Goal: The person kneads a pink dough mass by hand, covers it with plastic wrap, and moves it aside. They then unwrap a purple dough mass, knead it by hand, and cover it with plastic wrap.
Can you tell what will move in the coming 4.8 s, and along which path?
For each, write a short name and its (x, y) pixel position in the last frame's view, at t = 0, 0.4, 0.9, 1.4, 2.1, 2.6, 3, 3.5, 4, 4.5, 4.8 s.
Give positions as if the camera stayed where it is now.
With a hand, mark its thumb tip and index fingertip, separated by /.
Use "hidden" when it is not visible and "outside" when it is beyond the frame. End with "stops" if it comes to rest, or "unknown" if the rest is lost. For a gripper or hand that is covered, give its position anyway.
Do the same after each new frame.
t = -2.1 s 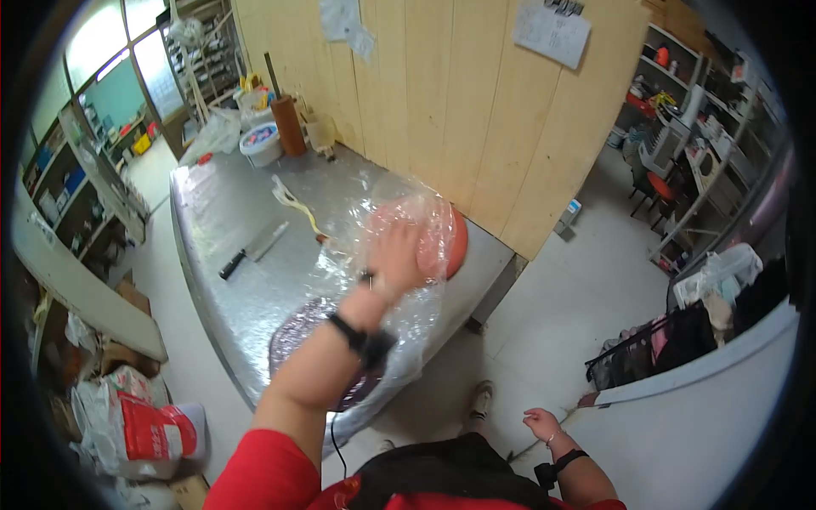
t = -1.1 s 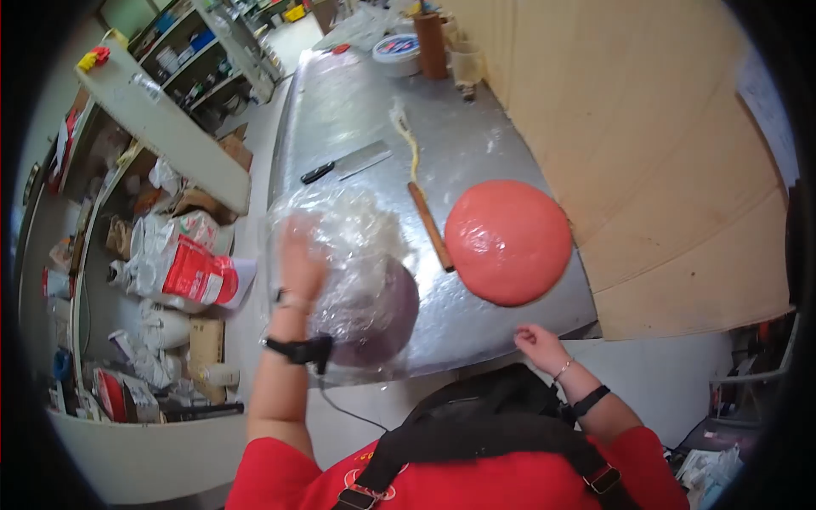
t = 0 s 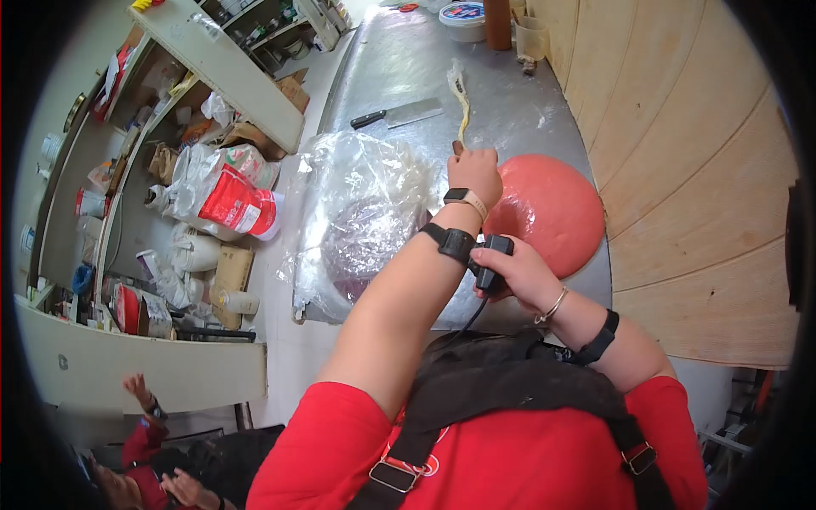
pink dough: (546, 214) (546, 214) (546, 214) (546, 214) (546, 214) (546, 214) (541, 211) (541, 203) (545, 189) (534, 199) (535, 181)
wooden rolling pin: (462, 159) (462, 159) (462, 159) (462, 159) (462, 159) (465, 172) (457, 168) (436, 161) stops
left hand: (491, 168)/(491, 162) (483, 216)/(481, 202) (551, 195)/(538, 172) (613, 259)/(593, 229) (631, 247)/(619, 263) (481, 203)/(478, 203) (465, 182)/(462, 176) (514, 168)/(506, 186) (525, 162)/(542, 183) (493, 204)/(483, 216) (530, 176)/(533, 176)
right hand: (476, 251)/(478, 258) (454, 216)/(456, 244) (523, 236)/(523, 234) (539, 126)/(534, 131) (515, 207)/(505, 191) (590, 207)/(610, 206) (586, 203)/(603, 210) (580, 182)/(574, 195) (577, 171)/(553, 181) (573, 222)/(574, 220) (551, 188)/(545, 182)

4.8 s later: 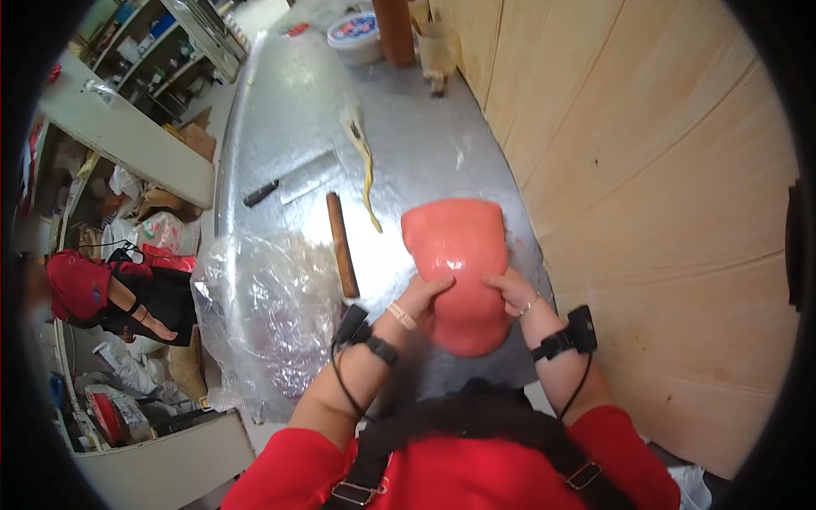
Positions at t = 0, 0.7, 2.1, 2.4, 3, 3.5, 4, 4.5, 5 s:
pink dough: (459, 270) (463, 293) (447, 297) (449, 318) (441, 304) (462, 298) (465, 289) (444, 253) (438, 272)
left hand: (452, 276)/(456, 256) (443, 348)/(436, 329) (430, 251)/(407, 220) (463, 268)/(468, 276) (448, 248)/(433, 245) (420, 242)/(458, 257) (424, 278)/(420, 257) (395, 239)/(413, 237) (388, 299)/(403, 289)
right hand: (480, 275)/(472, 256) (496, 358)/(513, 326) (476, 247)/(480, 235) (441, 286)/(430, 287) (519, 325)/(483, 338) (501, 250)/(465, 245) (521, 322)/(524, 306) (488, 243)/(478, 237) (447, 236)/(444, 230)

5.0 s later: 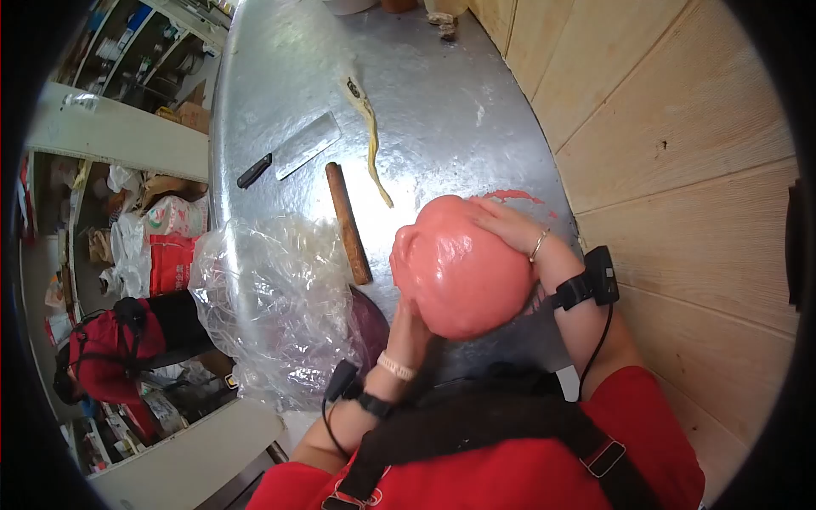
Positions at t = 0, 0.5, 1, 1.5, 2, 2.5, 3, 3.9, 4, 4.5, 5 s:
pink dough: (462, 266) (475, 265) (469, 241) (468, 262) (484, 265) (482, 264) (478, 264) stops
left hand: (403, 294)/(421, 276) (438, 278)/(401, 244) (462, 189)/(473, 200) (419, 298)/(401, 273) (427, 199)/(415, 176) (477, 211)/(471, 182) (422, 235)/(411, 225) (463, 229)/(454, 202) (479, 274)/(470, 242) (479, 350)/(479, 316) (435, 271)/(446, 265)
right hand: (471, 216)/(466, 205) (568, 253)/(570, 243) (526, 221)/(511, 206) (474, 212)/(470, 192) (527, 264)/(527, 250) (511, 199)/(513, 176) (510, 206)/(505, 200) (479, 249)/(485, 207) (474, 271)/(475, 233) (484, 346)/(488, 308) (525, 250)/(505, 250)

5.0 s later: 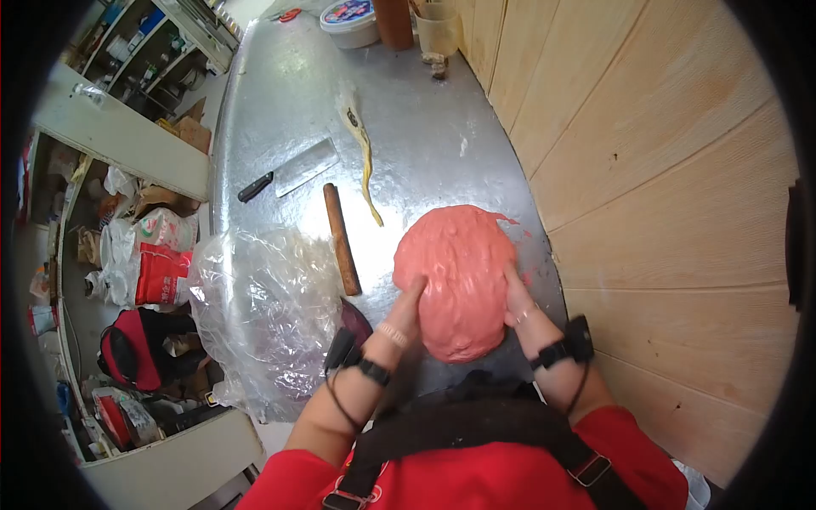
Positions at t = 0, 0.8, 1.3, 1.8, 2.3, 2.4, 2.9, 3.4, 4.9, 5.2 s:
pink dough: (456, 280) (459, 308) (460, 267) (467, 263) (457, 270) (459, 271) (459, 271) (459, 271) (459, 271) (390, 312)
clear plastic wrap: (268, 319) (268, 319) (268, 319) (268, 319) (249, 330) (249, 318) (393, 257) (441, 259) (407, 295) (321, 346)
left hand: (420, 279)/(430, 277) (395, 289)/(389, 282) (426, 220)/(408, 200) (456, 289)/(445, 250) (284, 348)/(279, 332) (307, 374)/(308, 375) (304, 390)/(257, 356) (448, 260)/(439, 229) (259, 347)/(255, 339) (279, 348)/(301, 345)
right hand: (501, 262)/(484, 265) (525, 275)/(525, 265) (496, 221)/(515, 192) (464, 275)/(467, 238) (404, 321)/(416, 266) (364, 306)/(391, 255) (601, 238)/(590, 197) (461, 232)/(464, 191) (386, 369)/(395, 336) (327, 408)/(344, 397)

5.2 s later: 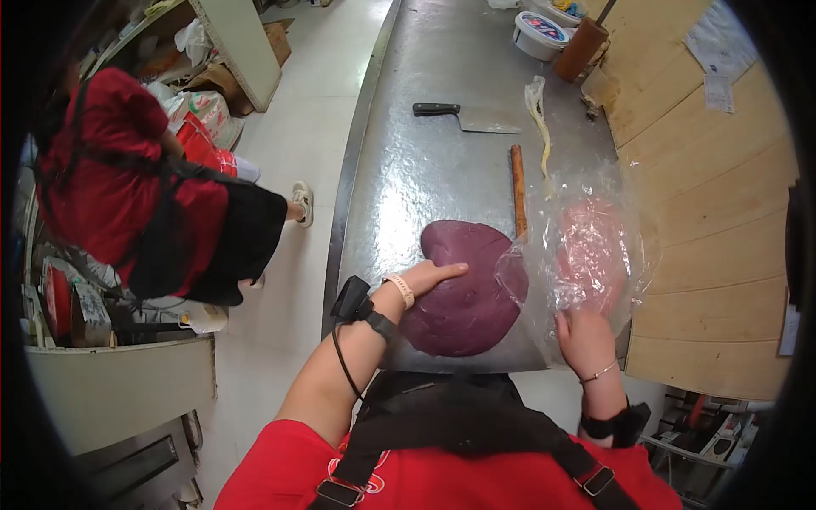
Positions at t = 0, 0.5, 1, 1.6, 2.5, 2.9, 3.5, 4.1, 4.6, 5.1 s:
purple dough: (462, 288) (461, 287) (465, 286) (463, 287) (489, 243) (456, 293) (465, 283) (440, 271) (466, 268) (463, 274)
left hand: (462, 267)/(458, 275) (401, 325)/(362, 305) (456, 263)/(433, 267) (432, 208)/(458, 239) (489, 266)/(478, 223) (413, 358)/(381, 343) (457, 271)/(435, 237) (445, 229)/(431, 177) (471, 202)/(474, 217) (416, 312)/(376, 271)
right hand: (558, 324)/(566, 317) (549, 309)/(551, 278) (510, 261)/(505, 270) (508, 210)/(475, 231) (510, 290)/(509, 234) (498, 351)/(519, 315) (476, 255)/(448, 259) (499, 310)/(479, 337) (535, 258)/(493, 244) (488, 329)/(526, 303)

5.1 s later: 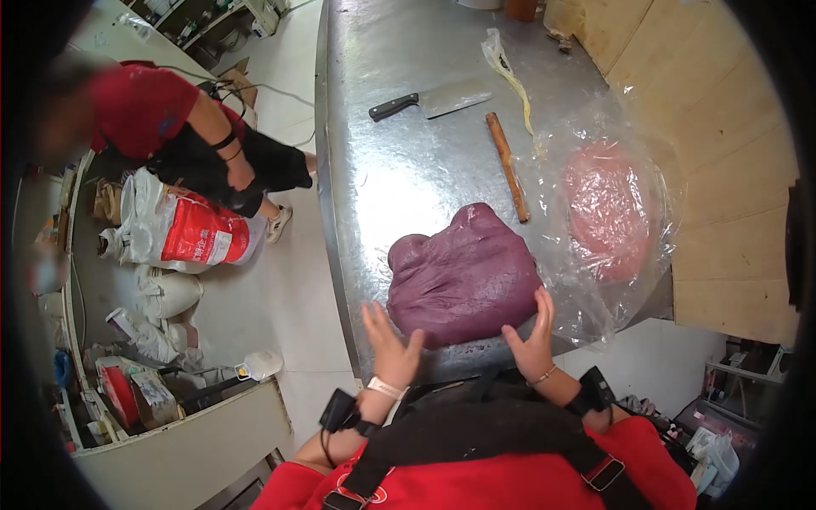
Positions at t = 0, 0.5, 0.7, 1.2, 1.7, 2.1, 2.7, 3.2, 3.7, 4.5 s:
purple dough: (463, 279) (475, 251) (472, 268) (455, 266) (446, 254) (453, 273) (437, 257) (446, 272) (445, 251) (440, 279)
left hand: (424, 332)/(374, 302) (443, 238)/(459, 235) (413, 231)/(460, 230) (409, 335)/(390, 327) (368, 219)/(417, 198) (437, 322)/(415, 271) (386, 253)/(411, 249) (382, 297)/(348, 274) (382, 220)/(422, 210) (348, 271)/(379, 226)
right hand: (504, 330)/(539, 292) (511, 215)/(485, 214) (524, 199)/(486, 198) (488, 259)/(507, 207) (489, 192)/(448, 208) (498, 333)/(492, 296) (471, 250)/(460, 234) (521, 278)/(541, 237) (477, 203)/(443, 214) (477, 222)/(429, 233)

